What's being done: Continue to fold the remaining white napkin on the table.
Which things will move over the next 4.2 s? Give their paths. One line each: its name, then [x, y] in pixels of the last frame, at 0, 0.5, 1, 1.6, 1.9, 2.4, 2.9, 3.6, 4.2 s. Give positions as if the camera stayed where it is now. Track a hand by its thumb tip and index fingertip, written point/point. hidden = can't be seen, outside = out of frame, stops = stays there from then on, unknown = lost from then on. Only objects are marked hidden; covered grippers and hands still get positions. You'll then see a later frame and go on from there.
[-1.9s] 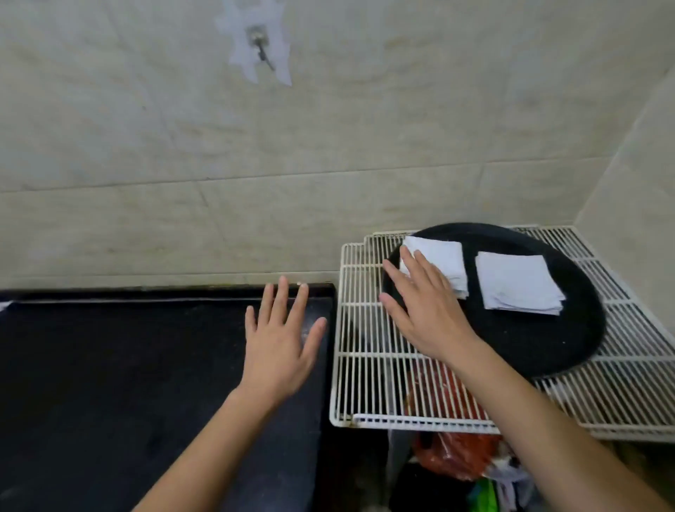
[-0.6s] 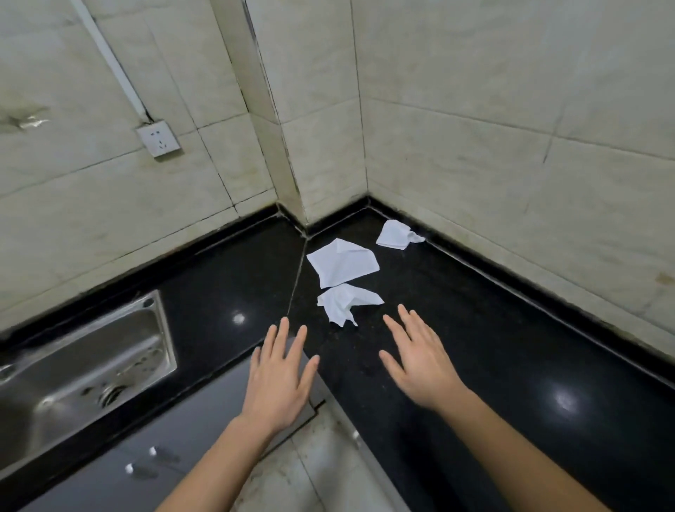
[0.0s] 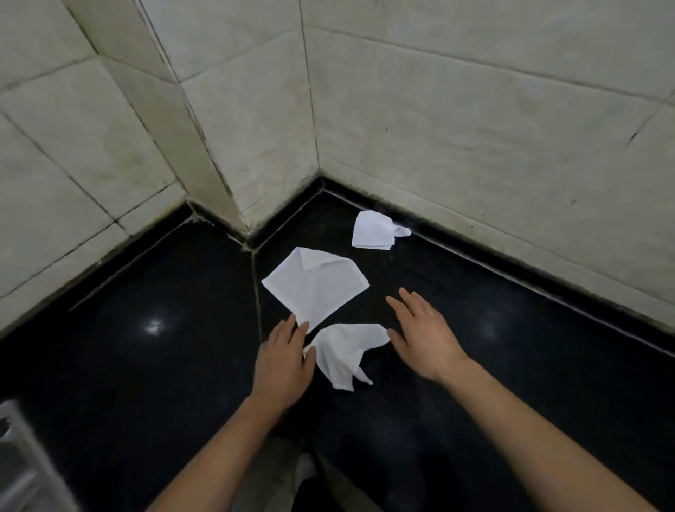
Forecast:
white cloth napkin: [315, 284] [312, 286] [271, 298] [194, 386] [137, 320] [192, 390] [186, 386] [196, 374] [180, 378]
left hand: [313, 350]/[304, 326] [294, 339]/[291, 343] [231, 317]/[237, 310] [107, 378]/[107, 376] [28, 344]/[32, 331] [145, 492]/[153, 479] [134, 439]/[133, 431] [129, 386]/[128, 383] [162, 391]/[151, 367]
right hand: [390, 327]/[391, 293] [358, 309]/[351, 301] [307, 290]/[310, 286] [216, 317]/[217, 312] [173, 284]/[172, 279] [250, 396]/[249, 396] [231, 369]/[228, 364] [217, 326]/[218, 322] [182, 382]/[180, 352]

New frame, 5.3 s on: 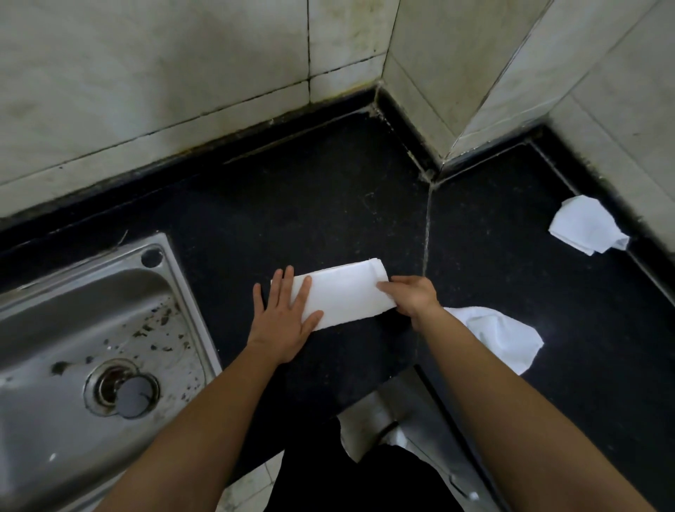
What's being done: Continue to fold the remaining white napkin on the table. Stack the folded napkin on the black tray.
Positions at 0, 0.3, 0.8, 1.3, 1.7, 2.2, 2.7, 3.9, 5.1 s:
white cloth napkin: [340, 293] [318, 299] [303, 294] [302, 304] [301, 305] [303, 304] [343, 308] outside hidden
left hand: [318, 308]/[305, 273] [276, 299]/[262, 269] [255, 314]/[249, 278] [286, 326]/[267, 273] [287, 327]/[266, 274] [289, 331]/[265, 280] [334, 288]/[355, 249] outside unknown
right hand: [380, 282]/[389, 278] [354, 277]/[357, 266] [273, 309]/[279, 290] [310, 322]/[315, 271] [309, 324]/[313, 271] [327, 313]/[334, 310] [365, 312]/[362, 305] outside unknown

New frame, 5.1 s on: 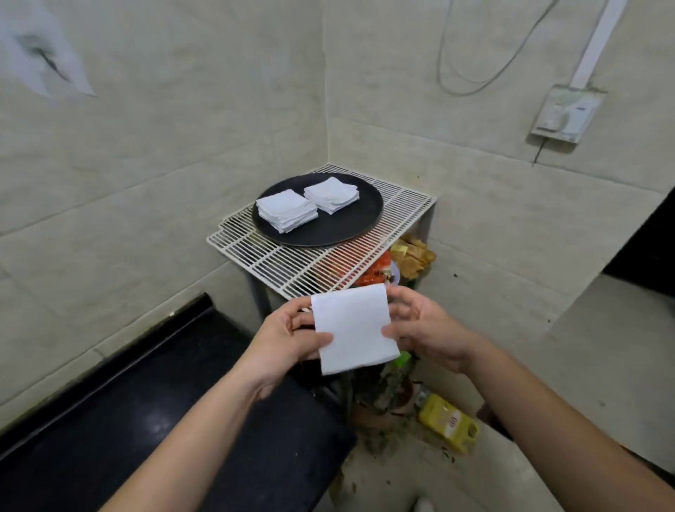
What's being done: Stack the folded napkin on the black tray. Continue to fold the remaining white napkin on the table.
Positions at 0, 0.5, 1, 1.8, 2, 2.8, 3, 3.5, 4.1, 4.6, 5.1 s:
white cloth napkin: [354, 328] [342, 210] [329, 186] [325, 193] [325, 193] hidden hidden hidden hidden hidden hidden
left hand: [329, 340]/[329, 308] [332, 204]/[315, 195] [323, 185]/[306, 177] [311, 169]/[299, 159] [290, 165]/[270, 154] outside unknown
right hand: [380, 335]/[372, 295] [362, 203]/[353, 189] [347, 176]/[340, 167] [343, 157]/[338, 151] [324, 147]/[319, 135] outside outside unknown

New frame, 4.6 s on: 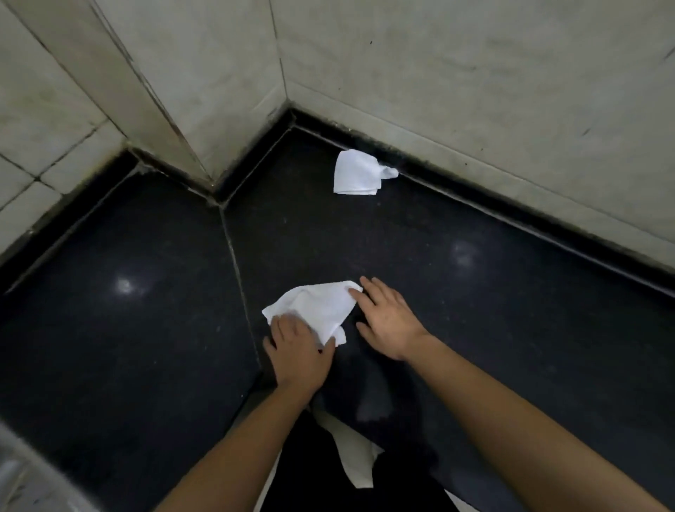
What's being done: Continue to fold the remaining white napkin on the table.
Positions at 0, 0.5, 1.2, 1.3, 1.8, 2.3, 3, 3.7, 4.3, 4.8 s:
white cloth napkin: [316, 307] [285, 296] [357, 270] [360, 268] [342, 268] [340, 334] [339, 307] [334, 300] [333, 301] [348, 301]
left hand: [332, 336]/[297, 324] [243, 286]/[240, 283] [297, 241]/[302, 235] [302, 233]/[308, 229] [286, 311]/[295, 301] [282, 407]/[291, 397] [288, 281]/[289, 277] [301, 284]/[296, 261] [322, 313]/[311, 278] [338, 323]/[335, 271]
right hand: [359, 320]/[354, 284] [319, 263]/[325, 263] [423, 240]/[424, 242] [429, 235]/[427, 233] [406, 298]/[400, 290] [398, 387]/[389, 381] [390, 285]/[385, 281] [368, 285]/[377, 262] [346, 300]/[361, 272] [385, 296]/[388, 301]

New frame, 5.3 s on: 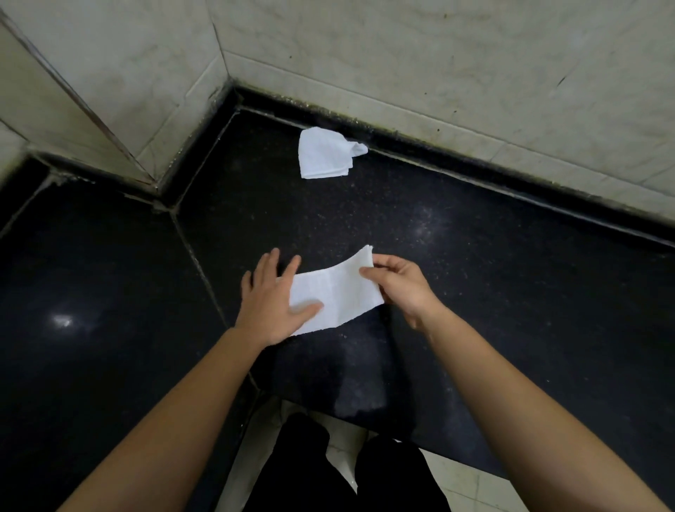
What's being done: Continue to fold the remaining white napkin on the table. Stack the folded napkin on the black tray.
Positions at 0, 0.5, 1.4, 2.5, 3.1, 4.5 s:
white cloth napkin: [332, 296] [296, 298] [300, 304] [355, 314] [615, 459] outside
left hand: [318, 302]/[294, 256] [238, 313]/[223, 281] [285, 334]/[273, 282] [342, 299]/[347, 295] [615, 406]/[606, 404] outside
right hand: [362, 271]/[360, 262] [274, 299]/[282, 280] [314, 320]/[319, 275] [370, 321]/[377, 316] outside/[633, 424] outside

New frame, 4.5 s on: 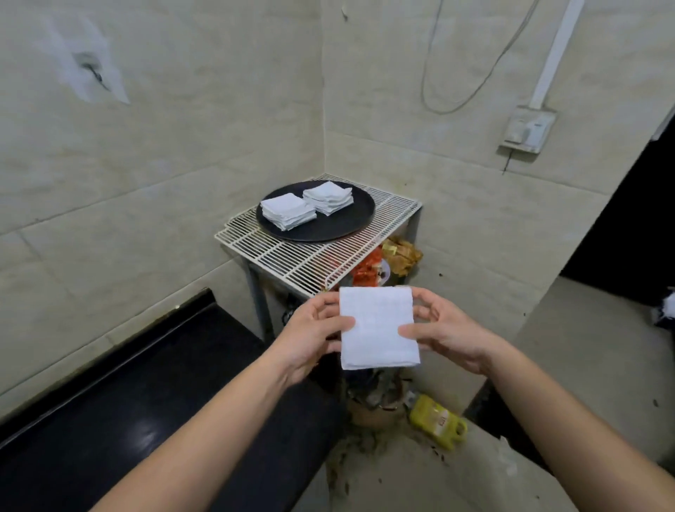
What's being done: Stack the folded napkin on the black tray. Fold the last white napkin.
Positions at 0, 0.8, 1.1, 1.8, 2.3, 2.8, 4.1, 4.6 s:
white cloth napkin: [378, 327] [342, 192] [330, 176] [330, 187] [332, 186] [332, 186] hidden hidden
left hand: [352, 324]/[351, 305] [326, 195]/[323, 190] [320, 182]/[307, 179] [321, 196]/[310, 187] [301, 157]/[278, 150] [205, 265]/[149, 247] unknown
right hand: [399, 333]/[393, 297] [352, 190]/[345, 180] [337, 173]/[332, 168] [342, 188]/[334, 177] [335, 151]/[333, 143] [236, 228]/[221, 189] unknown

